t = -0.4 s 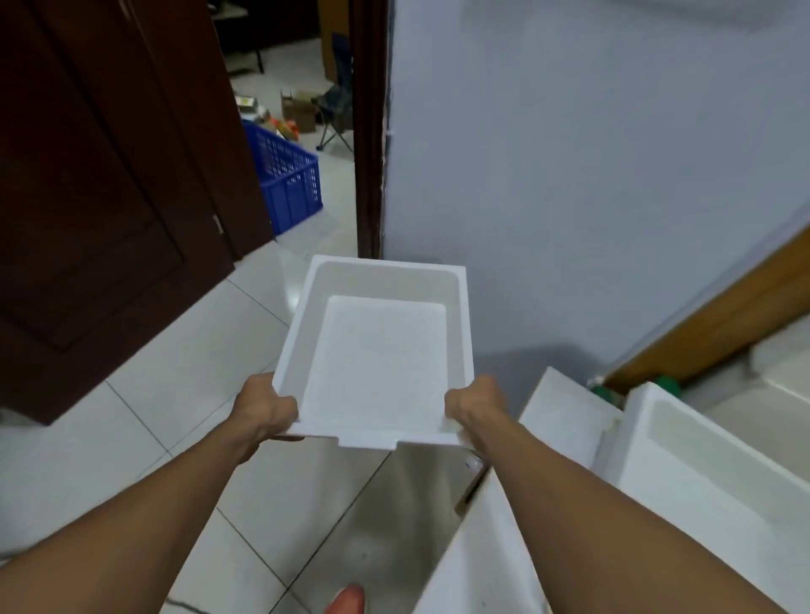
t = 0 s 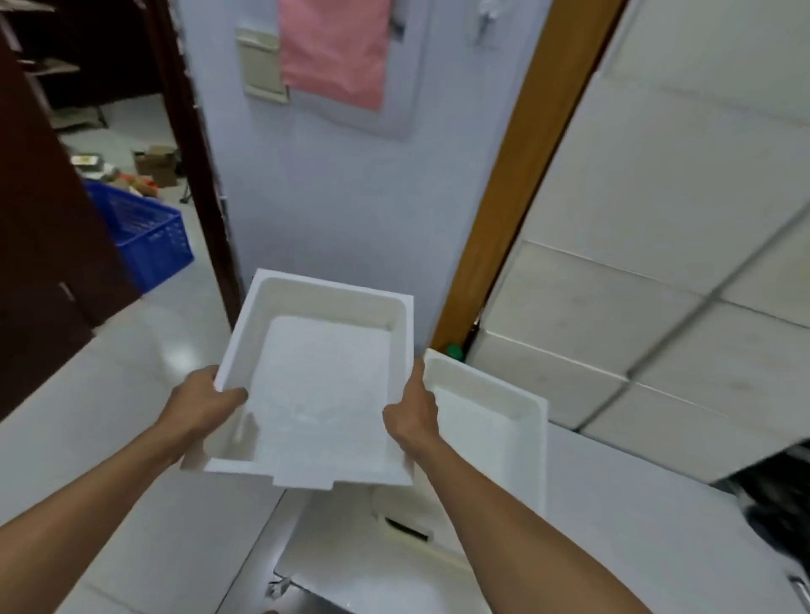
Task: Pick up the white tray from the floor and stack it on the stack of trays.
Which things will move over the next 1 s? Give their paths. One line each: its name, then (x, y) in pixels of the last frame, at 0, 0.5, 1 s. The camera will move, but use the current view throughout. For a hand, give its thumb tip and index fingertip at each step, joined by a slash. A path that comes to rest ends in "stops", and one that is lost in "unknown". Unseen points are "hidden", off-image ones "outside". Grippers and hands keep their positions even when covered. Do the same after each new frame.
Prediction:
white plastic tray: (319, 380) (486, 429) (479, 449)
left hand: (242, 396)/(239, 380) (403, 426)/(416, 380) (410, 447)/(413, 385)
right hand: (392, 407)/(419, 353) (550, 477)/(589, 416) (538, 492)/(565, 434)

